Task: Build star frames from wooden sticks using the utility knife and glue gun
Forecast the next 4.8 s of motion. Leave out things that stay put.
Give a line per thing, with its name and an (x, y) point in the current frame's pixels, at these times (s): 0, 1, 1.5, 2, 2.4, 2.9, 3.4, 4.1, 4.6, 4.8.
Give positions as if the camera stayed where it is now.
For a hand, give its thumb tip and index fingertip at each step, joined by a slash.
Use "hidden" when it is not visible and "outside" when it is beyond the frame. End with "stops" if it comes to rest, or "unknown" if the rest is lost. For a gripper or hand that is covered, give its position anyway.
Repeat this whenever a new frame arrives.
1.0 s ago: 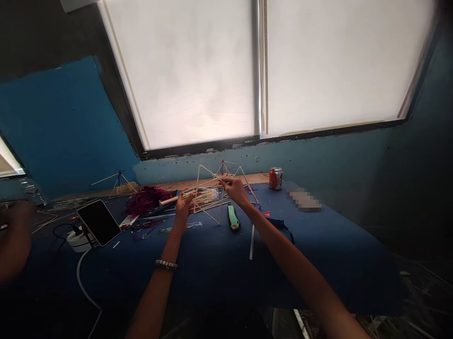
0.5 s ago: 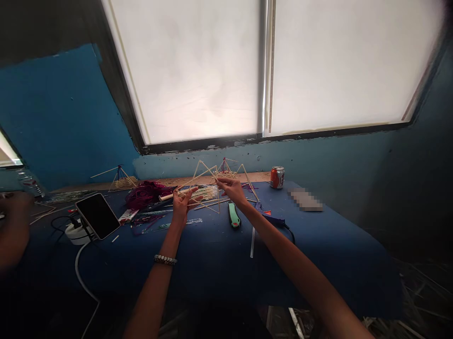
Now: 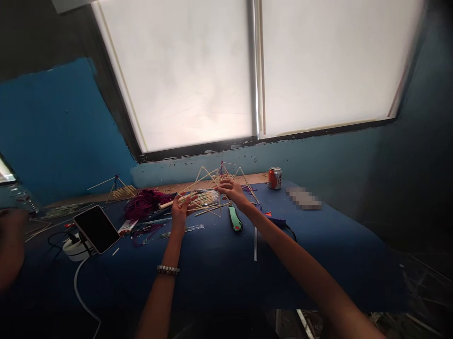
wooden stick star frame: (204, 191) (211, 196) (204, 191) (204, 196) (206, 199) (207, 192) (201, 198) (209, 194) (196, 196) (195, 198)
left hand: (191, 196)/(186, 194) (199, 199)/(204, 199) (191, 198)/(195, 191) (182, 194)/(190, 191) (180, 196)/(186, 201) (190, 197)/(196, 192) (186, 195)/(192, 190) (194, 197)/(199, 191) (179, 194)/(185, 197) (181, 194)/(186, 199)
right hand: (215, 188)/(219, 184) (218, 187)/(216, 187) (223, 182)/(224, 184) (219, 185)/(222, 185) (218, 185)/(221, 187) (221, 180)/(224, 181) (215, 189)/(218, 190) (221, 183)/(226, 181) (209, 199)/(208, 192) (206, 203)/(206, 196)

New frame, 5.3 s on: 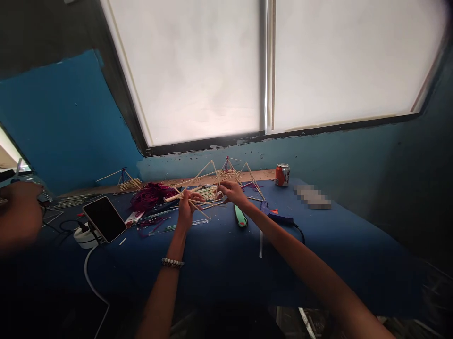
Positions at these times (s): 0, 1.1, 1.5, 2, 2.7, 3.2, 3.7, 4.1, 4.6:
wooden stick star frame: (203, 191) (210, 200) (212, 191) (215, 191) (209, 194) (206, 186) (205, 189) stops
left hand: (189, 189)/(193, 196) (198, 193)/(211, 197) (197, 194)/(205, 194) (206, 197)/(210, 202) (197, 194)/(202, 197) (194, 193)/(200, 196) (195, 193)/(197, 197) (196, 194)/(198, 198) (195, 194)/(195, 191)
right hand: (216, 187)/(215, 188) (214, 188)/(213, 191) (222, 179)/(220, 182) (225, 180)/(221, 182) (223, 182)/(220, 184) (221, 183)/(220, 190) (215, 190)/(217, 197) (221, 182)/(221, 187) (222, 180)/(224, 189)

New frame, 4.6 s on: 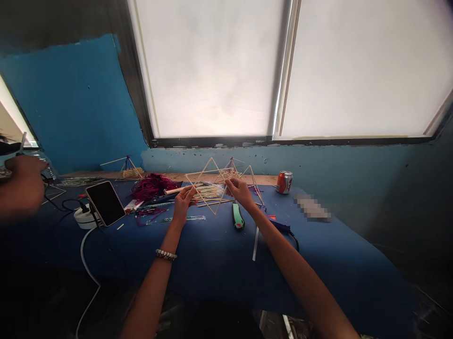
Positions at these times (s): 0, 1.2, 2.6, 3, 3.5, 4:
wooden stick star frame: (209, 186) (207, 189) (208, 184) (202, 171) (206, 179) (207, 184)
left hand: (196, 189)/(196, 186) (192, 188)/(193, 189) (201, 190)/(201, 188) (196, 180)/(197, 183) (188, 167)/(185, 162) (198, 177)/(195, 172)
right hand: (225, 179)/(226, 187) (220, 183)/(224, 189) (221, 182)/(223, 186) (224, 178)/(228, 173) (218, 185)/(226, 166) (227, 178)/(220, 185)

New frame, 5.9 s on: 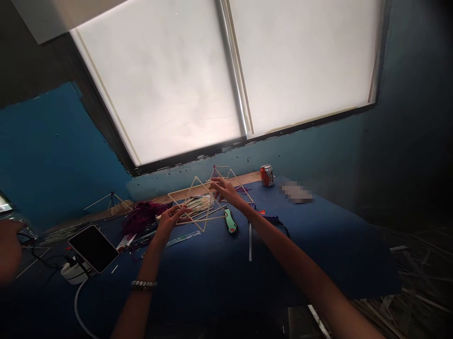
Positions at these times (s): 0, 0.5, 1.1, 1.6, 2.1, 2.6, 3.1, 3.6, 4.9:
wooden stick star frame: (195, 203) (192, 200) (198, 197) (207, 200) (199, 198) (200, 196) (197, 197) (198, 196) (184, 197)
left hand: (187, 207)/(187, 207) (185, 206)/(187, 205) (188, 200)/(193, 200) (192, 203)/(198, 201) (187, 204)/(192, 201) (192, 203)/(192, 198) (186, 203)/(190, 201) (188, 204)/(187, 208) (171, 205)/(176, 206)
right hand: (210, 185)/(209, 180) (207, 193)/(205, 193) (209, 191)/(208, 192) (210, 191)/(210, 196) (214, 187)/(214, 190) (215, 187)/(214, 190) (211, 190)/(209, 188) (212, 189)/(214, 191) (203, 199)/(203, 203)

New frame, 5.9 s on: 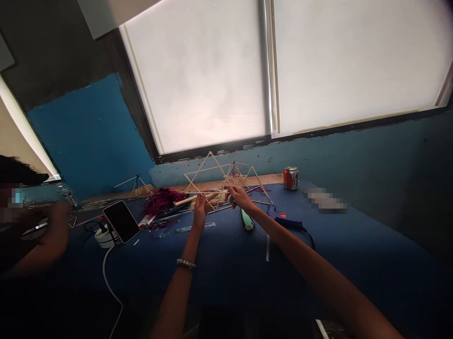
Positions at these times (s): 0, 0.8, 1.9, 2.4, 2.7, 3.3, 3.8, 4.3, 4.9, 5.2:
wooden stick star frame: (209, 182) (210, 185) (218, 192) (217, 197) (221, 206) (219, 185) (218, 186) (212, 186) (206, 192) (211, 192)
left hand: (206, 194)/(208, 193) (202, 193)/(205, 195) (203, 193)/(205, 190) (195, 189)/(198, 185) (211, 198)/(218, 194) (206, 186)/(212, 180) (217, 185)/(212, 178) (204, 185)/(209, 191) (179, 186)/(193, 191) (196, 189)/(200, 188)
right hand: (226, 185)/(222, 188) (225, 186)/(223, 187) (233, 181)/(234, 187) (234, 184)/(237, 190) (230, 189)/(232, 196) (240, 177)/(236, 183) (234, 185)/(230, 179) (229, 186)/(223, 182) (227, 192)/(226, 175) (233, 192)/(224, 176)

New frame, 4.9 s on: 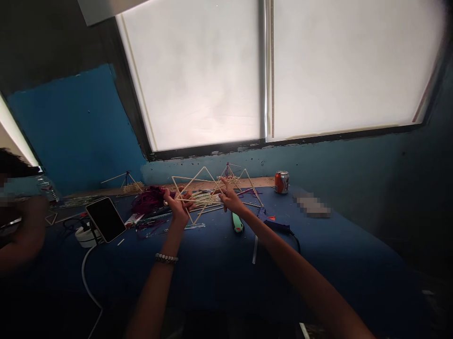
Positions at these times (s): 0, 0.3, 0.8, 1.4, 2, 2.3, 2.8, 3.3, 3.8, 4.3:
wooden stick star frame: (197, 193) (202, 193) (204, 195) (204, 194) (206, 187) (210, 185) (209, 189) (210, 192) (212, 192) (207, 183)
left hand: (170, 186)/(184, 191) (187, 189)/(191, 189) (198, 193)/(198, 194) (195, 194)/(198, 196) (195, 194)/(197, 193) (199, 191)/(201, 191) (201, 197)/(199, 198) (201, 201)/(203, 200) (200, 194)/(205, 194) (193, 187)/(195, 187)
right hand: (218, 194)/(219, 177) (224, 194)/(216, 177) (222, 192)/(221, 174) (221, 185)/(216, 181) (224, 186)/(218, 184) (227, 183)/(222, 182) (225, 185)/(221, 185) (227, 183)/(224, 188) stops

